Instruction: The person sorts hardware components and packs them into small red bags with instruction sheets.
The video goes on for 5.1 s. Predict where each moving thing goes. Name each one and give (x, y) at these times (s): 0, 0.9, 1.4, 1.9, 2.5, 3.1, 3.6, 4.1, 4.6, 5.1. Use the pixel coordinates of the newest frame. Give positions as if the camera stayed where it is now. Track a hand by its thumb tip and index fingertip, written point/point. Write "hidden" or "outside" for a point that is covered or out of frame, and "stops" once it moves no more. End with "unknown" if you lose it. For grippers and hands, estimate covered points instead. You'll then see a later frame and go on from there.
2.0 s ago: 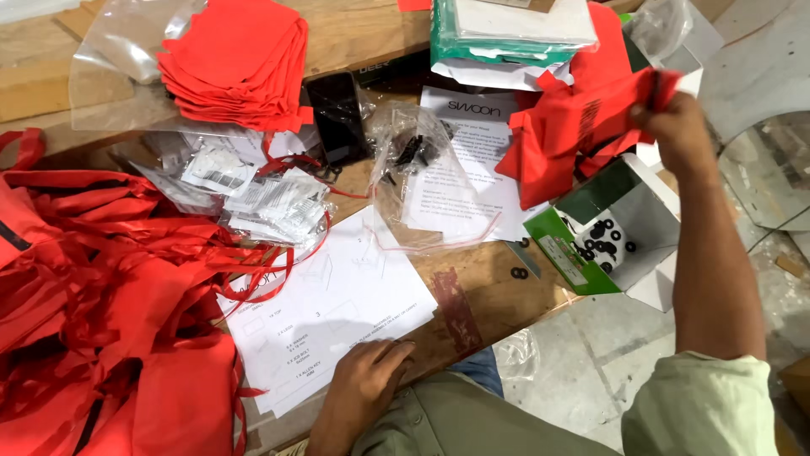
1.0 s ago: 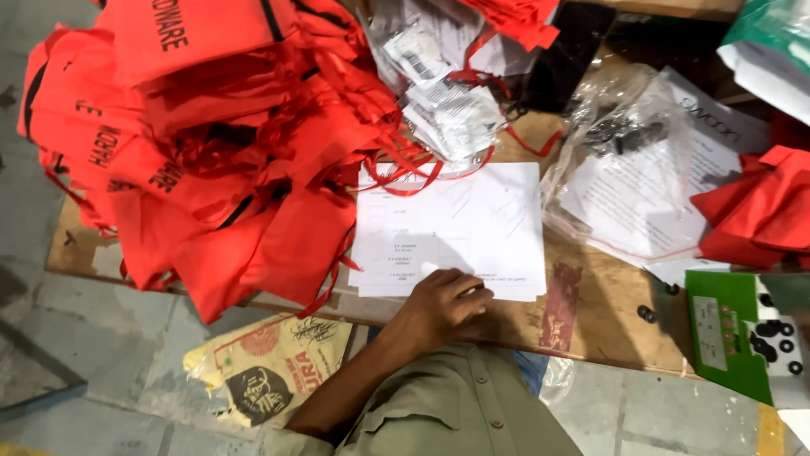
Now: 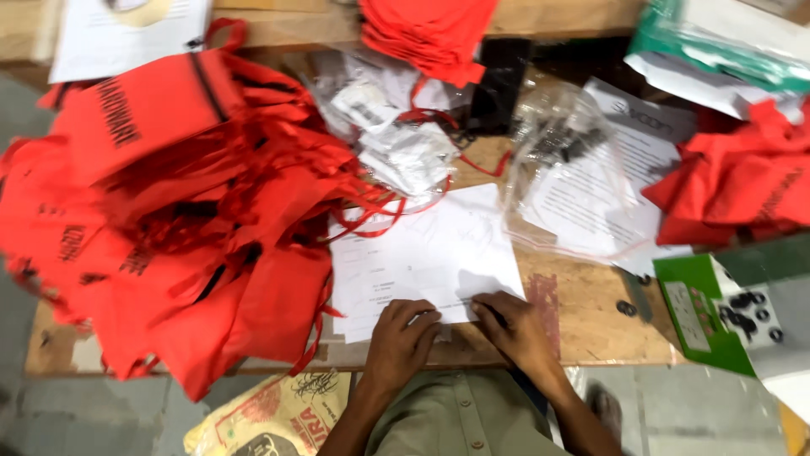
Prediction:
left hand: (437, 332)/(439, 318) (422, 321)/(422, 318) unknown
right hand: (478, 311)/(477, 299) (479, 301)/(480, 297) (490, 309)/(486, 303) (499, 300)/(501, 292) (517, 307)/(519, 298) (642, 328)/(624, 323) (621, 257)/(614, 260) (545, 235)/(541, 237) (636, 288)/(627, 288) (615, 326)/(625, 309)

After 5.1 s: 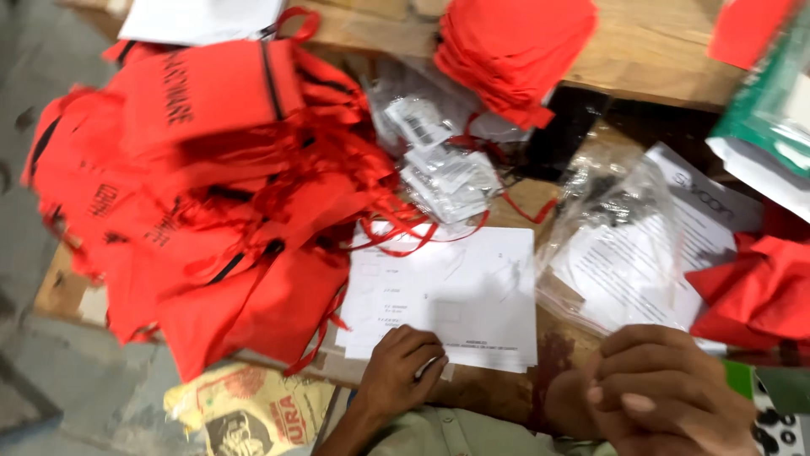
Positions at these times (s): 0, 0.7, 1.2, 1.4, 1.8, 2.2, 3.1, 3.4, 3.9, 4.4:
flat red HARDWARE zip pouch: (521, 28) (521, 28) (521, 28) (521, 28) (521, 28) (521, 28) (521, 28) (521, 28) outside (612, 45)
left hand: (444, 362)/(442, 356) (451, 357)/(450, 351) (448, 359)/(448, 354) (447, 361)/(446, 355) (446, 354)/(444, 351) (444, 348)/(440, 345) (458, 339)/(463, 322) (507, 70)/(509, 51) (490, 17)/(490, 17) (463, 123)/(482, 94)
right hand: (624, 418)/(639, 402) (622, 419)/(639, 390) (586, 438)/(583, 422) (585, 444)/(567, 426) (605, 447)/(581, 424) (595, 436)/(588, 415) (583, 437)/(593, 426) (608, 444)/(616, 433) (703, 442)/(707, 422) (689, 347)/(697, 336)

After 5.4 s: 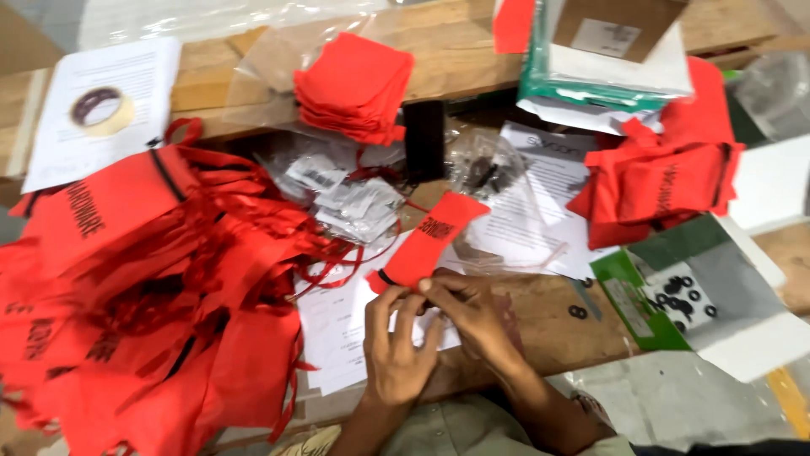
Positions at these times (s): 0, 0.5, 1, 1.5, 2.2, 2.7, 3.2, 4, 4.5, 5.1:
flat red HARDWARE zip pouch: (428, 243) (416, 249) (415, 296) (409, 314) (412, 321) (412, 321) (412, 321) (404, 307) (409, 315) (420, 314)
left hand: (432, 314)/(419, 295) (399, 315)/(389, 302) (368, 359)/(363, 349) (379, 269)/(375, 256) (403, 232)/(402, 226) (410, 201)/(410, 195) (409, 195)/(398, 189) (423, 343)/(418, 332) (423, 355)/(420, 342) (431, 336)/(431, 326)
right hand: (427, 287)/(418, 290) (409, 306)/(401, 296) (450, 340)/(450, 332) (454, 341)/(456, 331) (471, 337)/(472, 327) (471, 342)/(471, 334) (467, 345)/(467, 338) (459, 365)/(456, 348) (482, 370)/(477, 362) (470, 356)/(465, 351)

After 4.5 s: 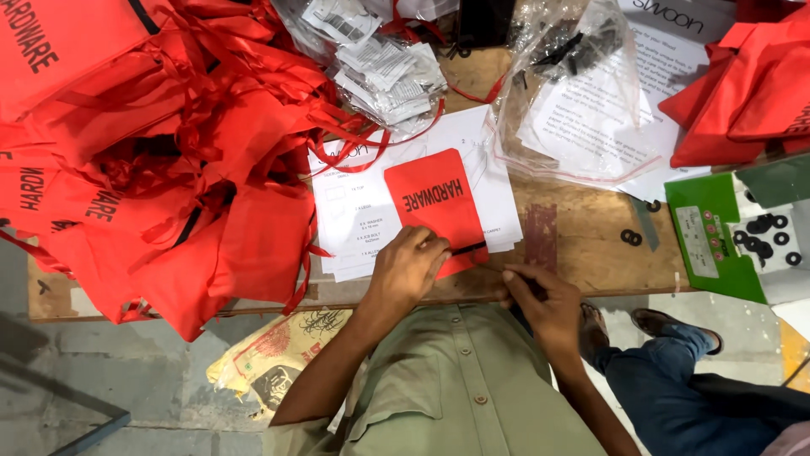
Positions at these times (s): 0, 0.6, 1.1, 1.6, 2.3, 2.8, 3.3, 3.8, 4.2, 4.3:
flat red HARDWARE zip pouch: (435, 209) (449, 211) (442, 207) (448, 218) (445, 226) (442, 223) (439, 223) (425, 219) (428, 219) (432, 215)
clear zip bag of black bolts: (572, 91) (572, 91) (572, 91) (572, 91) (572, 91) (555, 59) (560, 65) (519, 63) (526, 70) (541, 56)
left hand: (447, 258)/(446, 244) (459, 243)/(460, 232) (453, 224)/(452, 216) (439, 220)/(441, 216) (473, 247)/(474, 238) (471, 246)/(470, 238) (470, 247)/(470, 239) (461, 240)/(459, 231) (464, 240)/(461, 230) (463, 236)/(461, 221)
right hand: (510, 277)/(506, 267) (500, 262)/(495, 256) (479, 260)/(491, 222) (480, 263)/(478, 246) (561, 162)/(554, 138) (520, 56)/(532, 20) (545, 37)/(557, 27) outside (549, 1)/(535, 2) (550, 26)/(543, 58)

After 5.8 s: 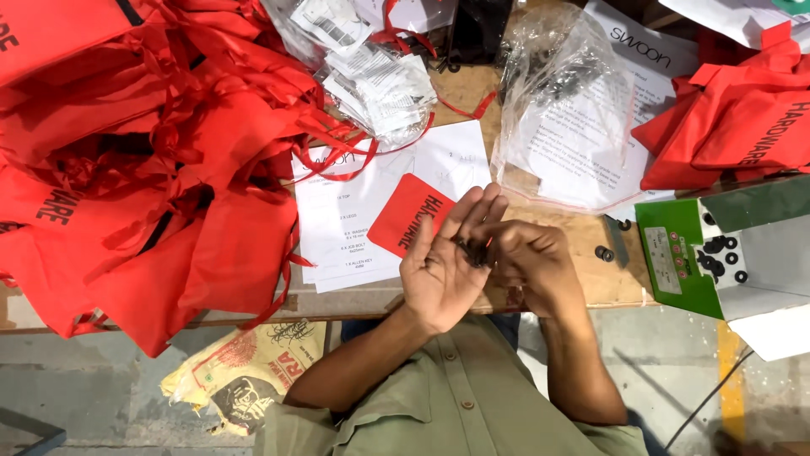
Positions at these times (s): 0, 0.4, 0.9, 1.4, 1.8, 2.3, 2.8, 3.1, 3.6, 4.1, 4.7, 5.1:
handful of black bolts: (476, 252) (473, 248) (474, 251) (474, 250) (478, 251) (480, 250) (474, 249) (476, 250) (477, 254) (472, 253) (483, 223) (458, 235)
left hand: (424, 215)/(478, 190) (432, 221)/(478, 197) (434, 222)/(481, 200) (435, 223)/(480, 205) (438, 223)/(483, 207) (444, 224)/(486, 205) (443, 225)/(481, 206) (447, 230)/(483, 211) (456, 227)/(490, 207) (450, 229)/(484, 209) (466, 228)/(479, 205) (433, 222)/(437, 195)
right hand: (522, 222)/(488, 235) (497, 227)/(475, 218) (531, 203)/(515, 190) (512, 230)/(515, 170) (512, 241)/(520, 168) (504, 249)/(506, 170) (496, 259)/(509, 166) (493, 263)/(502, 167) (539, 219)/(566, 153) (641, 59)/(584, 64) (523, 226)/(502, 204) (509, 216)/(464, 207)

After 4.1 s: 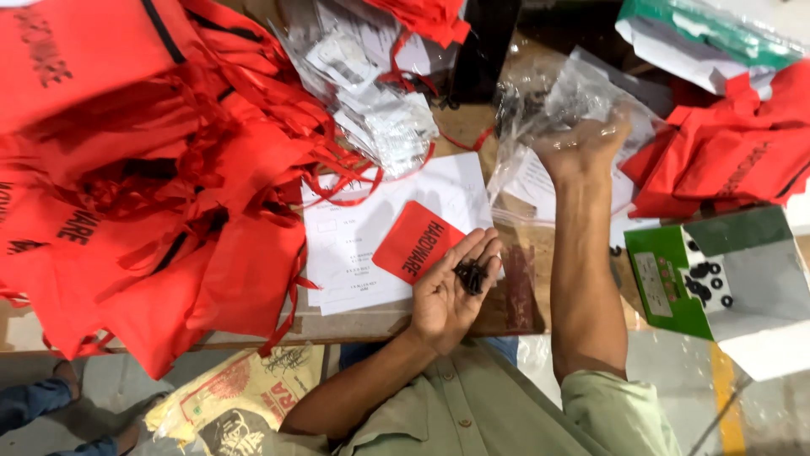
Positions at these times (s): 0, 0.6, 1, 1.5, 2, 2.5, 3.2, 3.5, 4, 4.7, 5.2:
handful of black bolts: (471, 275) (481, 246) (458, 258) (460, 261) (460, 262) (457, 264) stops
clear zip bag of black bolts: (563, 133) (559, 149) stops
left hand: (450, 252)/(481, 232) (466, 250)/(478, 229) (433, 245)/(437, 219) (425, 247)/(424, 215) (367, 252)/(389, 215) (365, 255)/(387, 218) (368, 255)/(393, 216) stops
right hand: (620, 96)/(568, 100) (519, 248)/(498, 228) (505, 239)/(462, 230) (496, 244)/(456, 233) (506, 240)/(456, 228) (478, 273)/(453, 233) (477, 269)/(452, 233) (470, 267)/(453, 236) (471, 279)/(453, 236) (475, 287)/(452, 237) (479, 275)/(452, 237)

